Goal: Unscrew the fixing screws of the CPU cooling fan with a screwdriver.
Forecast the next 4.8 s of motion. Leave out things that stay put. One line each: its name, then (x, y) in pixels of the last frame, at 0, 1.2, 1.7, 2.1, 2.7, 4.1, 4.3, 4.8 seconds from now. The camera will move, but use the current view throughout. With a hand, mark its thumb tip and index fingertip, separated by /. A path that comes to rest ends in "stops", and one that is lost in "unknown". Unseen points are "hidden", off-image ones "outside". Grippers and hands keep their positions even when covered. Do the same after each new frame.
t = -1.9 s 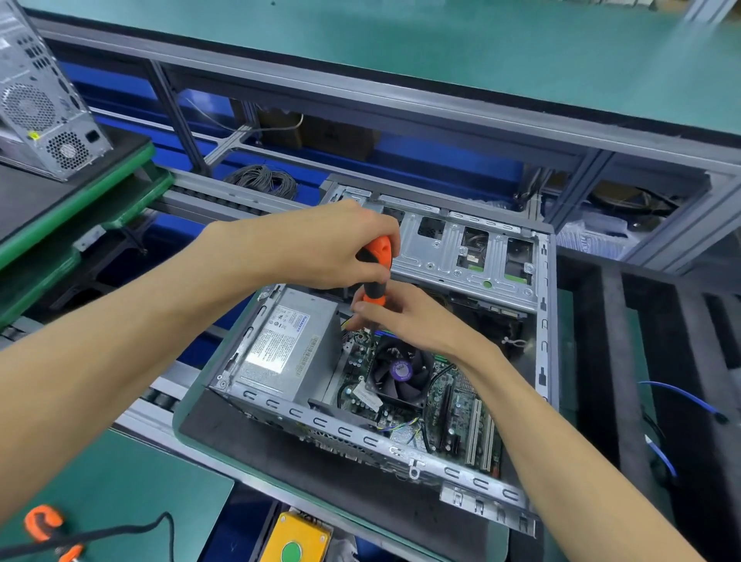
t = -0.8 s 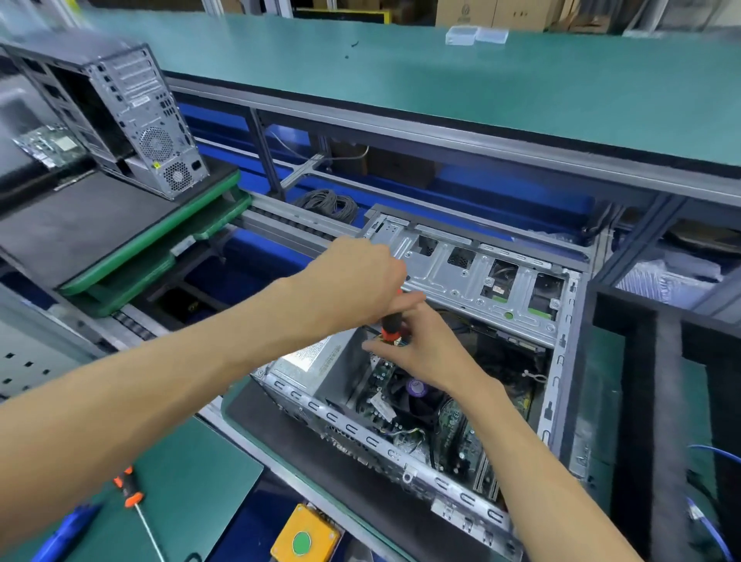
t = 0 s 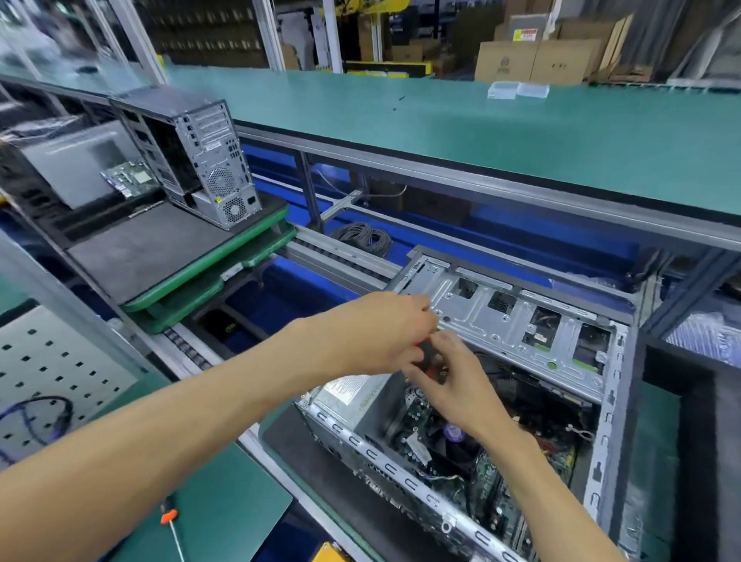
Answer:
large orange and black screwdriver: (427, 352) (430, 352) (435, 356) (423, 346) (478, 328) (521, 423) (502, 431) (525, 443)
left hand: (423, 344)/(420, 330) (428, 341)/(437, 325) (460, 335)/(420, 322) (451, 322)/(418, 307) (489, 346)/(508, 327) (548, 432)/(499, 403) (541, 434)/(495, 393) (550, 452)/(515, 417)
right hand: (402, 365)/(407, 358) (409, 358)/(415, 364) (409, 359)/(408, 358) (405, 355)/(411, 355) (450, 351)/(443, 356) (476, 439)/(501, 425) (477, 431)/(493, 418) (480, 448)/(496, 442)

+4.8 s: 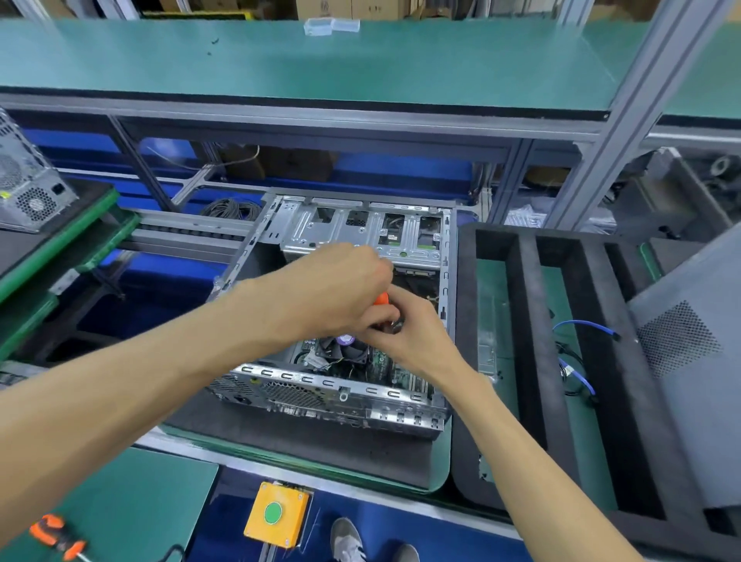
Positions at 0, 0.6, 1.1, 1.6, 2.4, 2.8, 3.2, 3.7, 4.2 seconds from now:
left hand: (396, 302)/(367, 288) (403, 296)/(372, 283) (400, 303)/(383, 282) (381, 307)/(409, 293) (401, 299)/(363, 284) (376, 306)/(383, 287) (386, 305)/(389, 280) (401, 294)/(382, 273) (409, 290)/(356, 284)
right hand: (351, 326)/(363, 317) (354, 316)/(367, 298) (361, 323)/(370, 307) (359, 326)/(376, 330) (355, 329)/(364, 311) (358, 324)/(366, 316) (364, 322)/(367, 319) (359, 325)/(366, 316) (354, 327)/(356, 319)

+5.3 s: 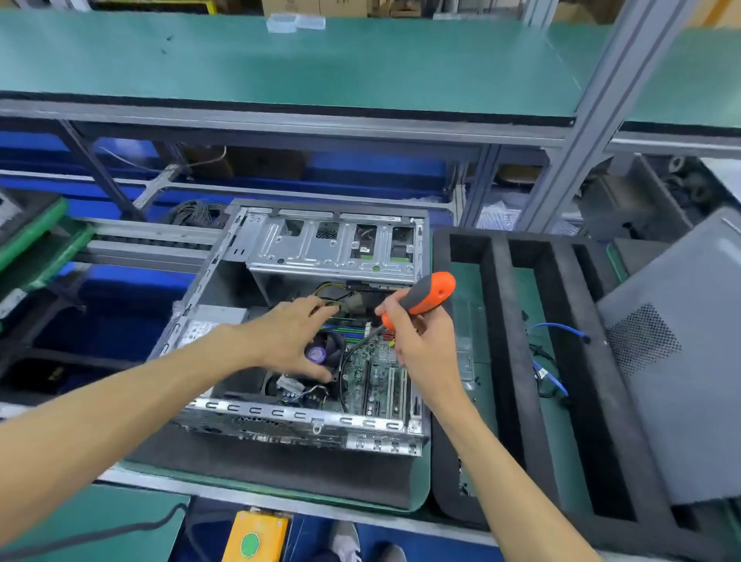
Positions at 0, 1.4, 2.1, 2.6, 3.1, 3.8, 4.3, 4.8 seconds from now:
large orange and black screwdriver: (399, 313) (373, 294) (349, 285) (331, 283) (358, 274) (353, 280) (345, 281) (354, 282)
left hand: (337, 370)/(332, 312) (320, 388)/(345, 323) (343, 278)/(370, 273) (347, 276)/(351, 269) (365, 279)/(365, 265) (351, 281)/(363, 266) (347, 292)/(356, 277) (350, 284)/(375, 275)
right hand: (385, 302)/(381, 308) (355, 296)/(358, 298) (335, 305)/(333, 307) (317, 305)/(332, 293) (337, 304)/(351, 291) (336, 295)/(342, 285) (334, 299)/(339, 286) (339, 294)/(345, 294)

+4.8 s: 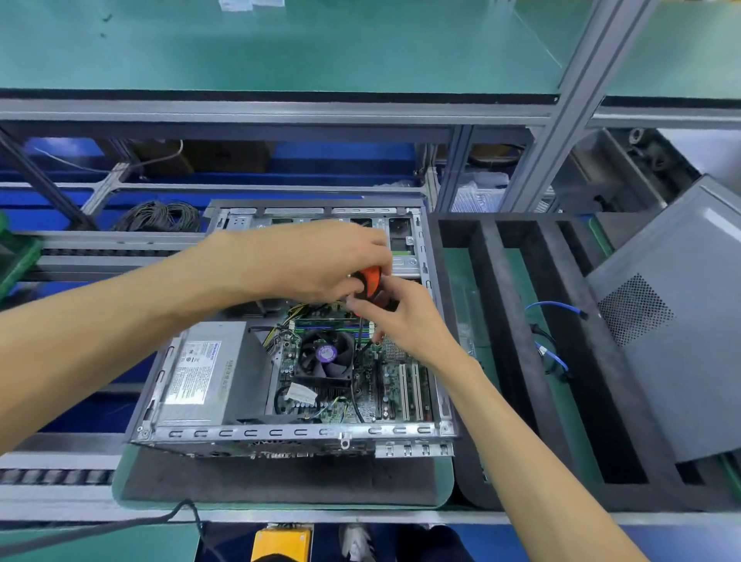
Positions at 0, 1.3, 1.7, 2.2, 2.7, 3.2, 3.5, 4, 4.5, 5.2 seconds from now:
large orange and black screwdriver: (366, 284) (369, 283) (361, 277) (369, 289) (353, 288) (363, 307) (409, 281) (421, 276) (476, 267) (391, 289)
CPU cooling fan with heatsink: (325, 355) (325, 355) (325, 355) (325, 355) (325, 355) (325, 355) (325, 355) (308, 316) (307, 298) (319, 291)
left hand: (364, 287)/(388, 274) (385, 290)/(369, 264) (389, 283)/(359, 264) (369, 294)/(380, 280) (376, 269)/(338, 262) (394, 262)/(363, 267) (391, 300)/(360, 290) (327, 360)/(318, 295) (294, 347)/(315, 276) (322, 349)/(357, 258)
right hand: (349, 298)/(357, 297) (352, 299)/(358, 294) (350, 299)/(356, 287) (348, 303)/(362, 301) (339, 308)/(349, 285) (339, 311)/(364, 312) (391, 277)/(392, 289) (406, 266)/(403, 274) (472, 235)/(448, 267) (360, 280)/(361, 306)

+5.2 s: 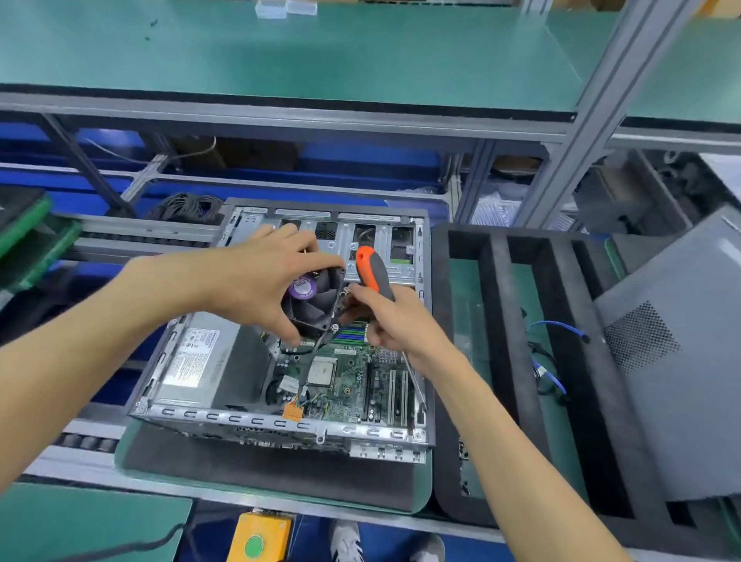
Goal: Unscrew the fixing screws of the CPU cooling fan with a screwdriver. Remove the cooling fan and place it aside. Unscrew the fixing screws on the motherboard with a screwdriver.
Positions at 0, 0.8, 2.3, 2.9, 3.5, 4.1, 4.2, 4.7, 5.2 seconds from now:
large orange and black screwdriver: (381, 295) (505, 269) (643, 411) (399, 303) (379, 303) (417, 302) (418, 301) (420, 303) (428, 305)
CPU cooling fan with heatsink: (309, 292) (430, 250) (583, 432) (570, 433) stops
black internal cable: (309, 346) (309, 346) hidden (325, 322) (320, 341) (335, 310) (337, 299) (320, 304) (320, 304)
left hand: (305, 347)/(348, 263) (438, 289)/(416, 211) (597, 450)/(583, 378) (306, 320)/(320, 322) (312, 357)/(295, 362) (331, 348)/(353, 323) (317, 316)/(332, 310) (407, 357)/(411, 322) (405, 332)/(399, 325)
right hand: (351, 285)/(351, 309) (473, 244)/(472, 273) (648, 371)/(615, 400) (410, 256)/(384, 311) (381, 271)/(366, 298) (438, 258)/(401, 283) (440, 257)/(403, 282) (445, 258)/(405, 281) (454, 261)/(416, 282)

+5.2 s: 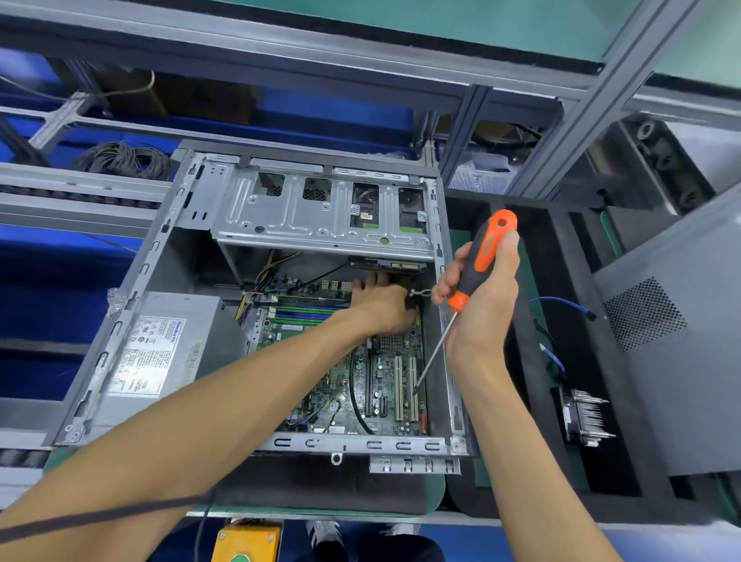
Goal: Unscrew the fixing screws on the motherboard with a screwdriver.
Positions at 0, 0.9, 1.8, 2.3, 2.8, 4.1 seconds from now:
large orange and black screwdriver: (468, 285) (422, 287) (391, 278) (413, 275) (273, 264) (242, 263)
black internal cable: (316, 280) (338, 306) (309, 339) (336, 341) (343, 407) (283, 394)
left hand: (410, 313)/(399, 304) (338, 328)/(343, 299) (315, 296)/(312, 285) (353, 327)/(353, 347) (360, 397)/(335, 423) (256, 246)/(246, 215)
right hand: (505, 230)/(454, 256) (434, 234)/(401, 274) (391, 234)/(376, 275) (426, 229)/(415, 240) (274, 245)/(280, 234) (238, 266)/(255, 244)

